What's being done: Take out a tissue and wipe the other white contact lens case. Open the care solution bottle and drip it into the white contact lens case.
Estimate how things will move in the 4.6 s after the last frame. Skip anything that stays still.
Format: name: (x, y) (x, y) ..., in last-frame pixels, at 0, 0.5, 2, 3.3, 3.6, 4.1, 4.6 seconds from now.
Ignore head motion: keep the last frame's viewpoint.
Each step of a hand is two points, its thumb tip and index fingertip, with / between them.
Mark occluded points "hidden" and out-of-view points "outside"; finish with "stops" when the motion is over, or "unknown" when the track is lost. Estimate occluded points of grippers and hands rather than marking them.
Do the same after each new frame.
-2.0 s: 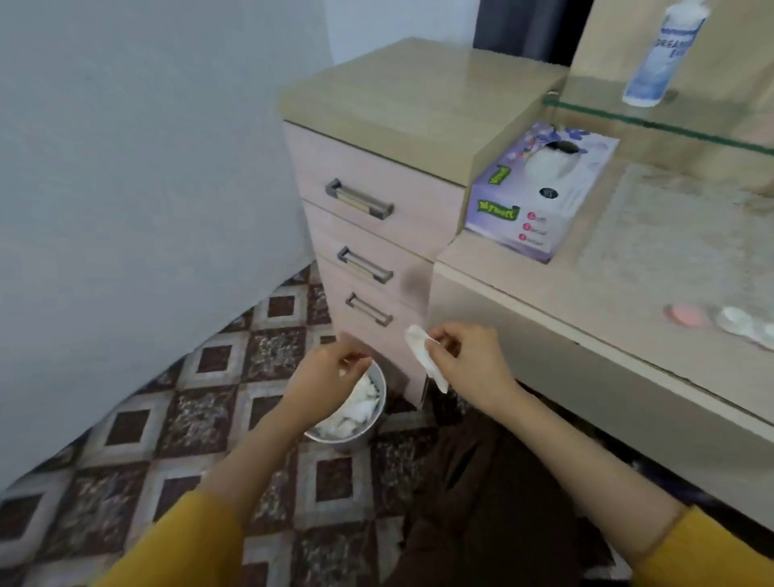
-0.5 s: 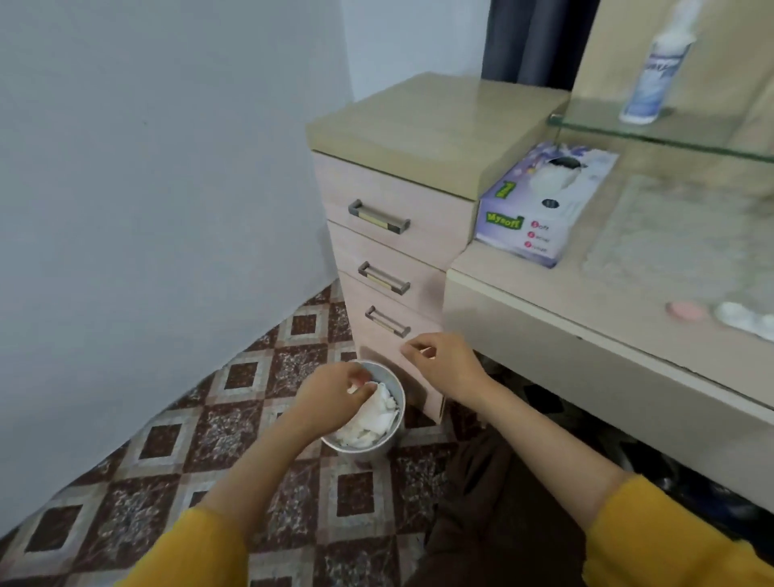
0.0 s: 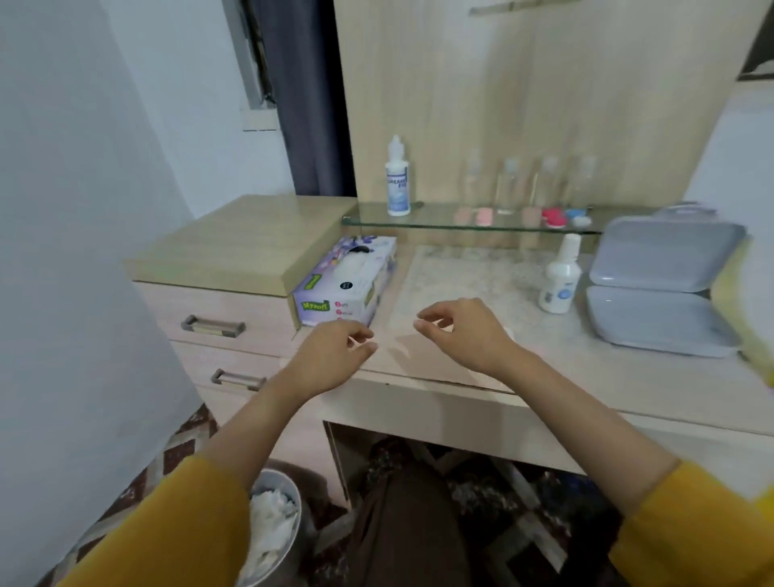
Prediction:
small white care solution bottle: (560, 284) (560, 284) (553, 305) (553, 315) (550, 313) (551, 313) (560, 308)
white bottle cap: (570, 246) (570, 246) (563, 264) (565, 268) (556, 263) (457, 298) hidden
left hand: (374, 339)/(372, 331) (448, 329)/(444, 318) (446, 317)/(445, 306) (589, 275)/(558, 267) (582, 261)/(542, 265) (461, 306)/(460, 290) (474, 327)/(465, 303)
right hand: (414, 319)/(415, 317) (545, 320)/(546, 317) (544, 306)/(556, 293) (537, 323)/(558, 301) (535, 324)/(554, 304) (534, 327)/(553, 304) (545, 319)/(557, 294)

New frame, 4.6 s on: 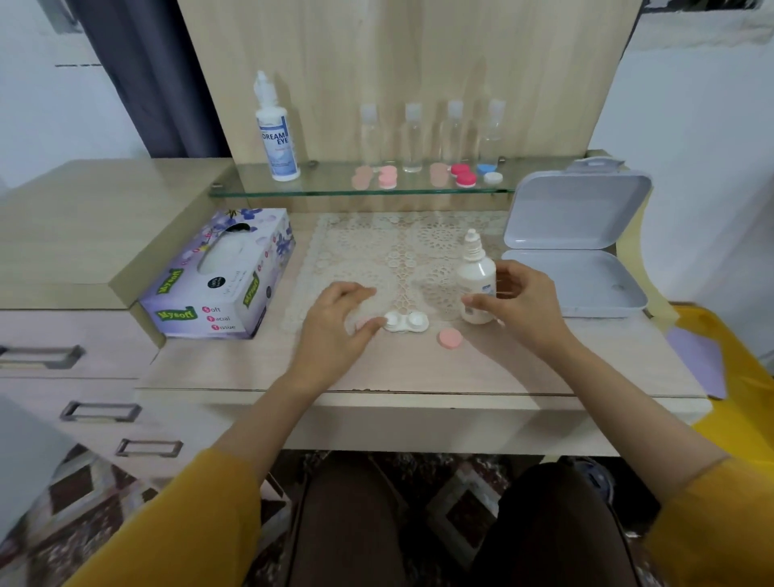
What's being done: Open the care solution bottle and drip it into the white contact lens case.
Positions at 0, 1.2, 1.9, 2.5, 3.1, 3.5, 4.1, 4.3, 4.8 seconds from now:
small white care solution bottle: (476, 287) (432, 293) (430, 292) (433, 294) (469, 300) (466, 297) stops
left hand: (384, 317)/(372, 288) (399, 329)/(395, 317) stops
right hand: (462, 299)/(474, 268) (442, 293)/(414, 264) (437, 288)/(411, 264) (442, 298)/(422, 264) (474, 309)/(454, 268) (466, 306)/(445, 270) (467, 299)/(445, 266) stops

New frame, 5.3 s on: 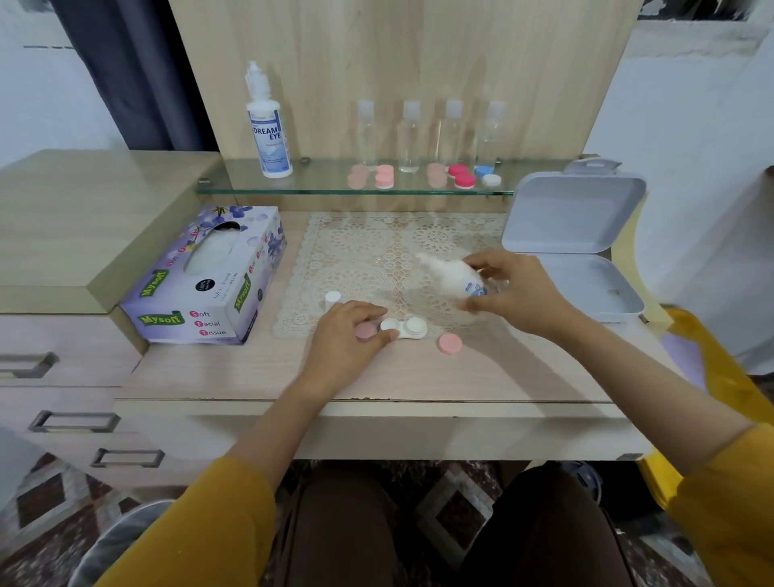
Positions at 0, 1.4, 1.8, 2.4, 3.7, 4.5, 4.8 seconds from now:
small white care solution bottle: (460, 280) (468, 296) (469, 295) (469, 296) (481, 248) stops
white bottle cap: (333, 299) (479, 243) (482, 242) (482, 243) (495, 201) (487, 207) (487, 207)
left hand: (395, 326)/(386, 307) (479, 255)/(495, 230) (499, 252)/(500, 231) (494, 260)/(503, 230) (344, 312)/(343, 290) (353, 316)/(355, 304) (390, 350)/(382, 328)
right hand: (457, 304)/(456, 268) (456, 308)/(481, 267) (456, 308)/(483, 265) (458, 310)/(481, 266) (467, 246)/(494, 220) (459, 286)/(468, 268) (412, 336)/(417, 310)

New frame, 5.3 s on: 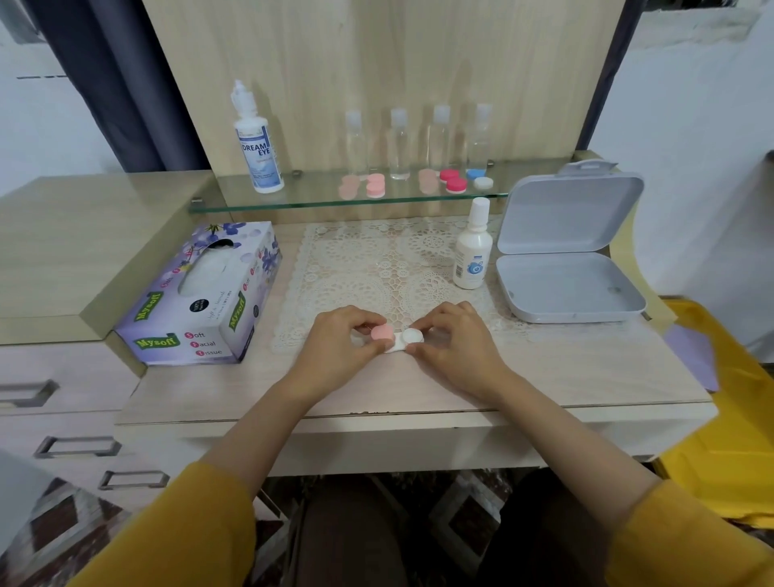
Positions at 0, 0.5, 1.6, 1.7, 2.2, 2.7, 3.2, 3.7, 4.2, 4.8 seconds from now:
pink lens case cap: hidden hidden hidden hidden (446, 348) (412, 339) stops
right hand: (403, 339)/(405, 326) (404, 340)/(405, 327) (402, 342)/(405, 327) (404, 343)/(405, 326) (438, 354)/(435, 344) (417, 334)/(409, 336) (411, 341)/(396, 332) (416, 345)/(402, 336) (408, 351)/(415, 339) (411, 344)/(408, 342)

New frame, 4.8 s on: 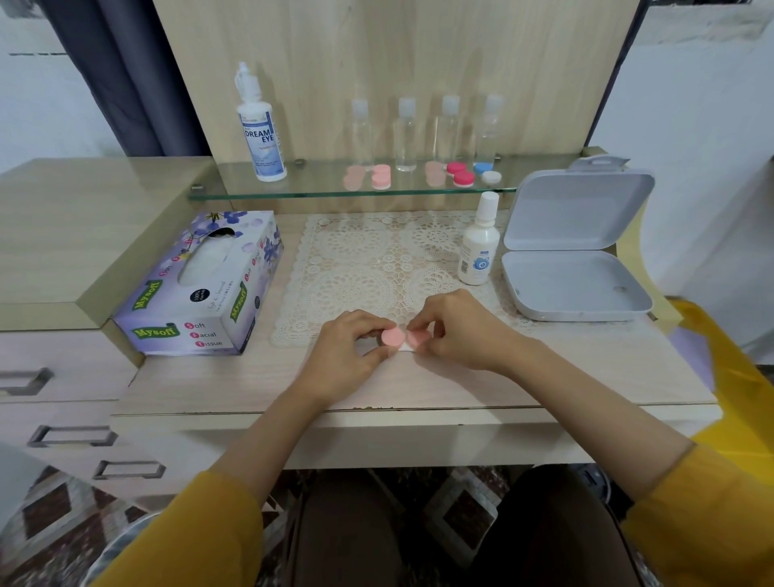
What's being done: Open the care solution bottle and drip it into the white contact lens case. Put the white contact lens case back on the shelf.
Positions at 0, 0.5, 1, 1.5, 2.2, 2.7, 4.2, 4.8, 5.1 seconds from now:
white contact lens case: (405, 343) (405, 343) (404, 344) (407, 332) (413, 166) (406, 177) stops
pink lens case cap: (392, 336) (392, 337) (391, 338) (396, 323) (407, 156) (401, 170) (410, 169) stops
pink lens case cap: (417, 338) (417, 339) (417, 341) (420, 332) (418, 166) (406, 177) stops
left hand: (396, 345)/(398, 323) (395, 346)/(397, 323) (392, 346)/(397, 325) (390, 329)/(386, 302) (347, 294)/(337, 265) stops
right hand: (415, 339)/(412, 337) (424, 343)/(404, 330) (416, 345)/(403, 335) (416, 327)/(406, 325) (415, 163)/(428, 173) (405, 172)/(409, 173) (434, 180)/(423, 166) (440, 168)/(431, 166) (434, 181)/(425, 167)

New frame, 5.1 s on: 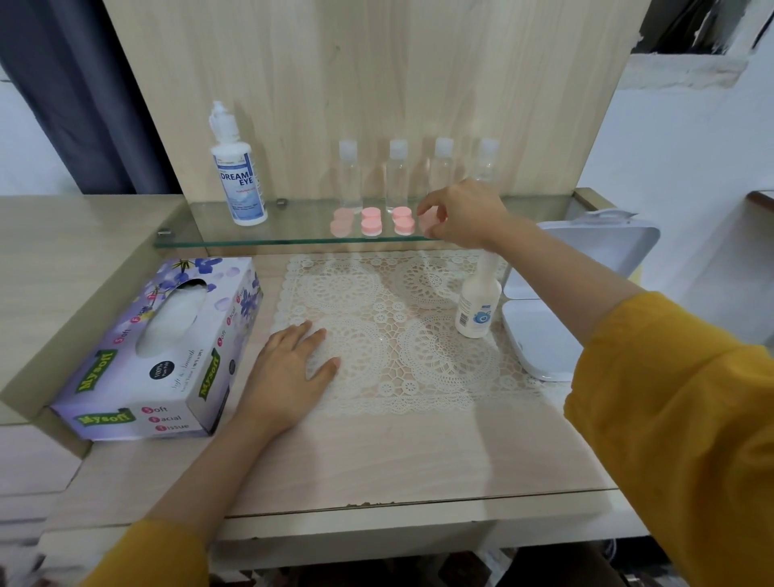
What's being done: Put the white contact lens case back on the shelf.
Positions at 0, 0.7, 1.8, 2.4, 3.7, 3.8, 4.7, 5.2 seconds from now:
translucent pale pink contact lens case: (429, 221) (433, 229) (413, 409) stops
translucent pale pink lens case cap: (427, 215) (426, 216) (398, 406) (398, 407) (399, 411) (399, 410) (358, 405) (363, 411)
left hand: (337, 352)/(322, 319) (330, 353)/(320, 328) (401, 408)/(407, 376) (412, 418)/(407, 379) (416, 418)/(411, 386) (423, 418)/(411, 388) (368, 410)/(366, 385) (408, 420)/(405, 389)
right hand: (429, 227)/(418, 211) (438, 233)/(422, 224) (419, 411)/(414, 389) (418, 417)/(414, 395) (415, 414)/(413, 392) (410, 416)/(412, 394) (415, 415)/(415, 389) (409, 420)/(413, 397)

